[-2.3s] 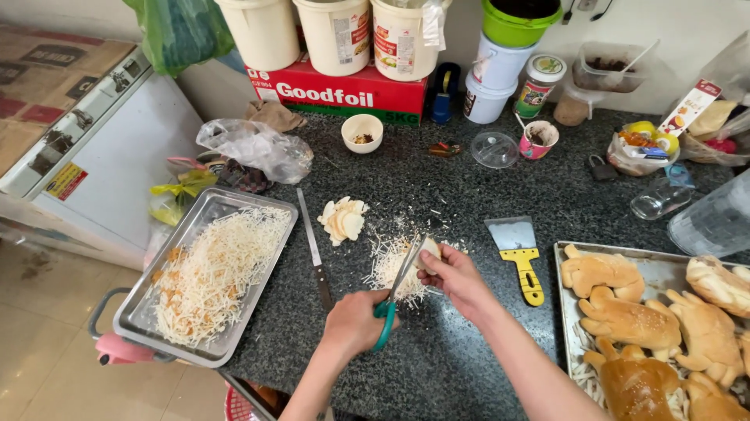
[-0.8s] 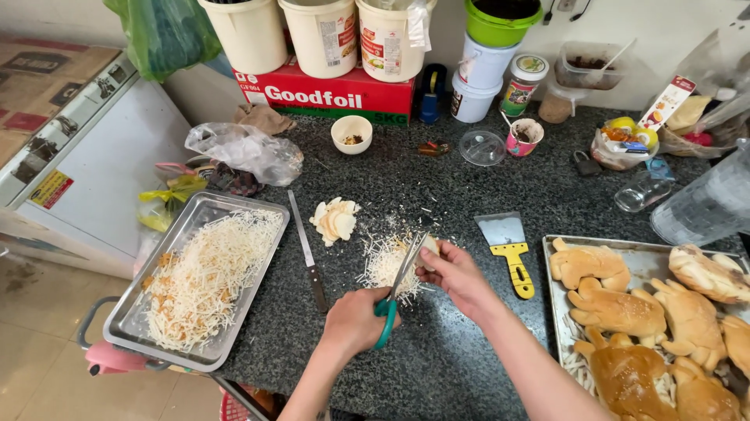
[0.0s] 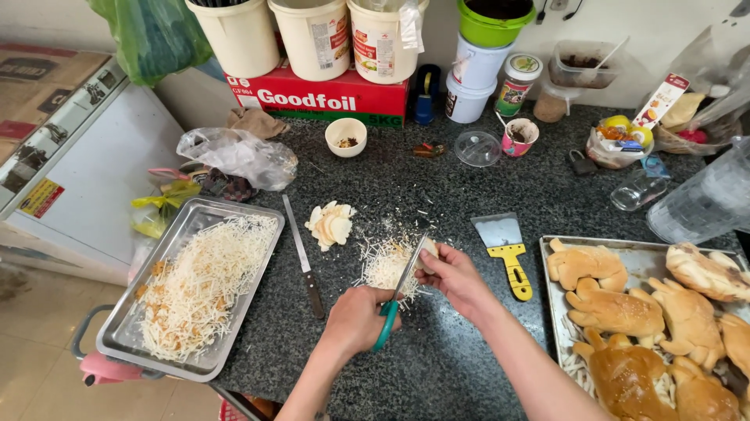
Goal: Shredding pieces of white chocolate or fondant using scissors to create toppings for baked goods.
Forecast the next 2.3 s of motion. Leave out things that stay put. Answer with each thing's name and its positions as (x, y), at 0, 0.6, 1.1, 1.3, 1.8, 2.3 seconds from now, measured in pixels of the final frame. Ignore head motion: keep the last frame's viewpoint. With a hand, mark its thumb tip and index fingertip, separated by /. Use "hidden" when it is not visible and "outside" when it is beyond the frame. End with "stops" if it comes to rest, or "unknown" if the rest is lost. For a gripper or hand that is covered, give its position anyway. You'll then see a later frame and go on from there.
left hand: (393, 323)/(396, 302) (388, 321)/(385, 308) (392, 323)/(390, 319) (393, 325)/(393, 303) (392, 324)/(396, 302) (391, 322)/(389, 321)

